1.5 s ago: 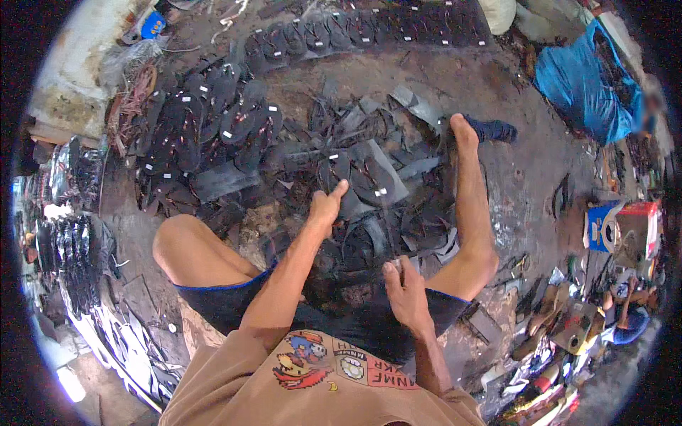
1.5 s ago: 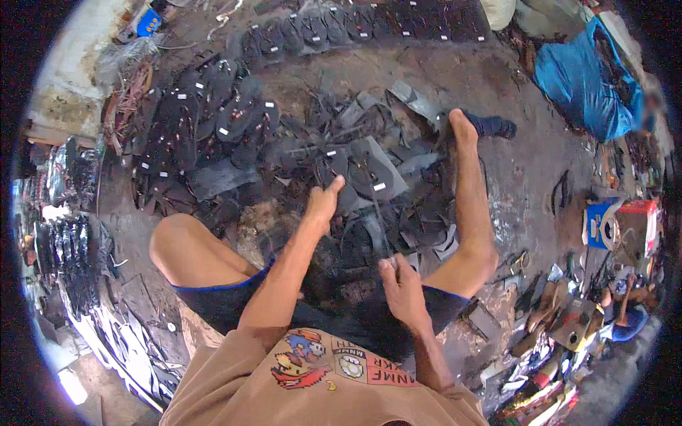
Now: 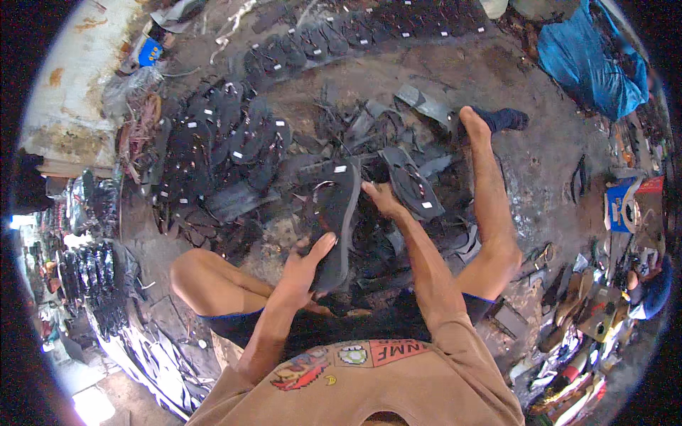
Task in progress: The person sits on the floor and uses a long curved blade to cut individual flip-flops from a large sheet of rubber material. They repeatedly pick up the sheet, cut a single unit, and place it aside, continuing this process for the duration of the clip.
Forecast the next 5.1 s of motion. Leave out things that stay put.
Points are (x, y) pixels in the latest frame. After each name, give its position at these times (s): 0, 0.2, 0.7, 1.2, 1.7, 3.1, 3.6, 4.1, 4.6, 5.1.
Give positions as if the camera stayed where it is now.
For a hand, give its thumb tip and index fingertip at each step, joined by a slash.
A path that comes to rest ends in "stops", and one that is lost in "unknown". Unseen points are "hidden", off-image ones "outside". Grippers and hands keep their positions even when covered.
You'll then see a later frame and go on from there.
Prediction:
long curved knife: hidden (380, 139) (426, 274) (374, 329) (348, 256) (373, 291) (342, 270) (424, 171) (366, 328) (309, 275)
black flip-flop: (334, 224) (314, 231) (343, 311) (334, 347) (335, 336) (321, 266) (314, 271) (357, 278) (325, 349) (326, 344)
left hand: (331, 235)/(332, 241) (317, 260)/(310, 240) (344, 275)/(344, 253) (334, 307)/(333, 291) (359, 310)/(351, 290) (342, 294)/(335, 275) (337, 303)/(326, 279) (373, 335)/(351, 290) (310, 297)/(324, 280) (338, 307)/(335, 287)
right hand: (361, 183)/(365, 185) (358, 174)/(342, 192) (414, 283)/(411, 262) (399, 372)/(405, 362) (366, 267)/(363, 246) (378, 295)/(373, 287) (380, 318)/(383, 315) (368, 225)/(371, 226) (400, 375)/(400, 366) (383, 292)/(372, 259)

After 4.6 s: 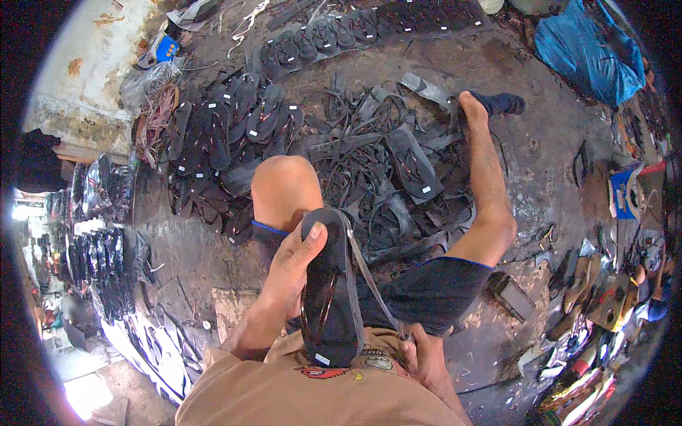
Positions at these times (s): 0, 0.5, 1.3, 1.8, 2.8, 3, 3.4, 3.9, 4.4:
long curved knife: (373, 288) (322, 213) (387, 256) (397, 242) (544, 231) (528, 161) (440, 264) (358, 259) (412, 178)
black flip-flop: (330, 288) (332, 285) (320, 186) (339, 214) hidden hidden hidden hidden hidden
black flip-flop: (413, 164) (413, 164) (413, 164) (413, 164) (435, 157) (434, 206) (333, 268) (325, 290) (314, 199)
left hand: (321, 224)/(335, 220) (347, 243)/(346, 231) (341, 193)/(340, 178) (368, 269)/(362, 234) (443, 168)/(439, 158) (441, 227)/(440, 205) (341, 213)/(344, 209) (335, 246)/(334, 242) (308, 187)/(310, 173)
right hand: (404, 339)/(405, 334) (391, 231)/(383, 208) (408, 313)/(407, 300) (401, 249)/(398, 251) (500, 242)/(503, 239) (466, 192)/(475, 185) (438, 271)/(430, 252) (395, 301)/(398, 291) (416, 180)/(407, 175)

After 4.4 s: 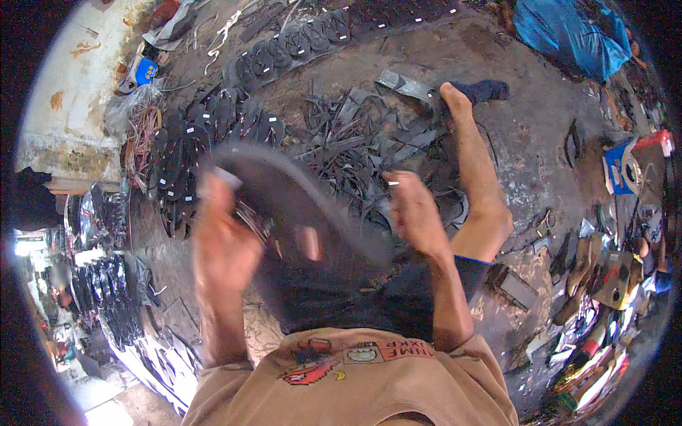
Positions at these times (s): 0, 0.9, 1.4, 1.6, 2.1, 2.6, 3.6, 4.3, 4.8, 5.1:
long curved knife: (392, 183) (362, 234) (318, 214) (292, 197) (391, 94) (397, 253) (461, 122) (376, 252) (390, 193) (342, 253)
black flip-flop: (293, 218) (319, 215) (314, 217) (312, 218) (314, 223) (303, 298) (237, 73) (304, 218) (315, 223) (303, 224)
left hand: (282, 210)/(285, 194) (342, 256)/(335, 237) (338, 271)/(334, 247) (326, 274)/(321, 248) (336, 286)/(326, 268) (294, 233)/(312, 225) (225, 174)/(227, 161) (326, 242)/(319, 215) (334, 261)/(332, 234) (310, 247)/(315, 234)
right hand: (396, 186)/(388, 180) (407, 289)/(416, 279) (373, 247)/(372, 241) (344, 227)/(351, 220) (368, 125)/(368, 138) (396, 265)/(389, 255) (457, 165)/(435, 163) (416, 297)/(422, 285) (397, 236)/(395, 242) (374, 301)/(380, 291)

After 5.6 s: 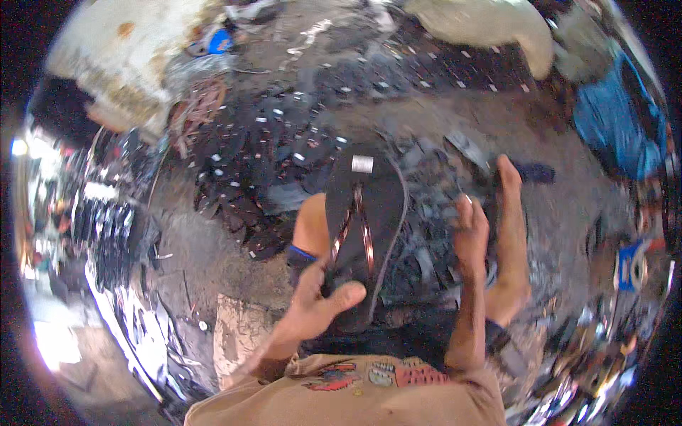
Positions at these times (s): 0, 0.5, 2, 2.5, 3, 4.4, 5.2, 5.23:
long curved knife: (466, 200) (459, 269) (473, 199) (474, 151) (557, 107) (493, 377) (504, 387) (517, 380)
black flip-flop: (360, 234) (321, 140) hidden hidden hidden hidden hidden hidden
long rubber sheet of flip-flops: (424, 75) (424, 75) (410, 113) (386, 129) (413, 123) (496, 171) (493, 182) (495, 182)
left hand: (361, 286)/(353, 249) (342, 113)/(347, 113) (347, 161)/(346, 121) (293, 134)/(273, 118) (224, 119)/(210, 113) (404, 144)/(397, 143) (396, 149)/(387, 143) (399, 151)/(390, 145)
right hand: (462, 202)/(457, 204) (452, 270)/(456, 273) (452, 207)/(452, 211) (461, 147)/(459, 156) (532, 109)/(539, 112) (480, 388)/(477, 385) (475, 399)/(481, 400) (484, 395)/(492, 396)

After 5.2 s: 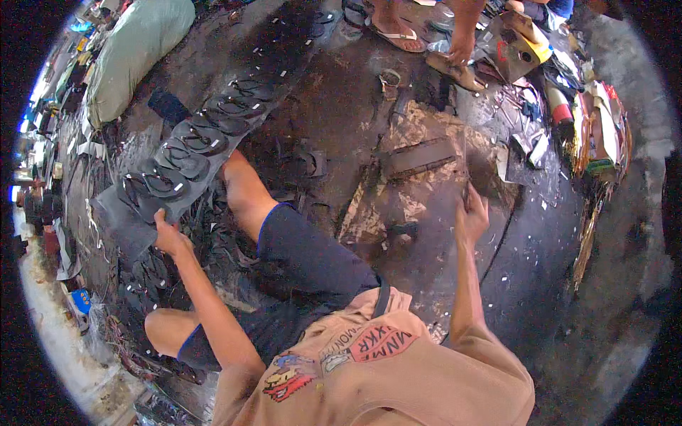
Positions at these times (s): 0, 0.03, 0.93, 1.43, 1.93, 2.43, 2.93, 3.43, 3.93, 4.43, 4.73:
long curved knife: (466, 170) (465, 153) (441, 163) (449, 170) (420, 150) (410, 156) (449, 163) (415, 197) (418, 170) (245, 234) (243, 235)
long rubber sheet of flip-flops: (226, 119) (227, 117) (218, 125) (222, 117) (232, 110) (238, 109) (262, 106) (266, 101) (253, 114) (242, 133) (242, 132)
left hand: (158, 212)/(158, 214) (160, 210)/(160, 211) (170, 210)/(171, 211) (171, 208)/(170, 208) (167, 210)/(161, 215) (161, 201)/(160, 200) (192, 185)/(182, 191) (203, 180)/(199, 183) (193, 225)/(210, 220) (200, 237)/(214, 248) (206, 239)/(217, 247)
right hand: (462, 209)/(469, 202) (462, 198)/(470, 188) (425, 201)/(432, 186) (452, 196)/(452, 196) (433, 178)/(433, 180) (432, 190)/(434, 189) (447, 201)/(450, 180) (423, 225)/(429, 209) (407, 157)/(404, 149) (262, 257)/(281, 260) (245, 241)/(260, 243)

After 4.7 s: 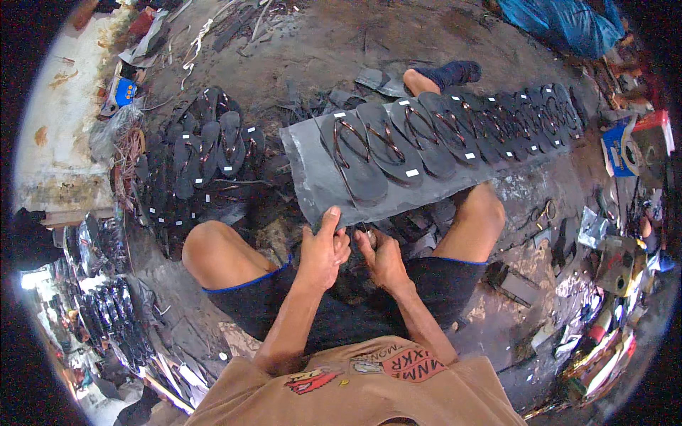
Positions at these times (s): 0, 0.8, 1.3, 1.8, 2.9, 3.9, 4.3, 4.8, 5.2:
long curved knife: (358, 224) (473, 223) (547, 220) (405, 227) hidden (356, 114) (357, 172) (349, 304) (335, 279)
long rubber sheet of flip-flops: (437, 141) (464, 137) (465, 141) (446, 147) (433, 152) (486, 167) stops
black flip-flop: hidden hidden hidden hidden hidden (299, 244) (311, 288) (297, 327) (298, 325)
grey rubber offcut: hidden (266, 215) (288, 211) stops
left hand: (336, 209)/(333, 218) (244, 235)/(254, 227) (356, 185)/(376, 188) (325, 169)/(340, 177) (330, 194)/(343, 203) (329, 280)/(325, 256) (268, 259)/(272, 227) (256, 276)/(264, 254) (280, 288)/(277, 263)
right hand: (359, 232)/(365, 242) (319, 137)/(326, 148) (512, 257)/(492, 261) (402, 288)/(406, 290) (361, 226)/(355, 212) (302, 187)/(312, 172) (333, 248)/(340, 225) (386, 352)/(390, 341) (372, 316)/(381, 305)

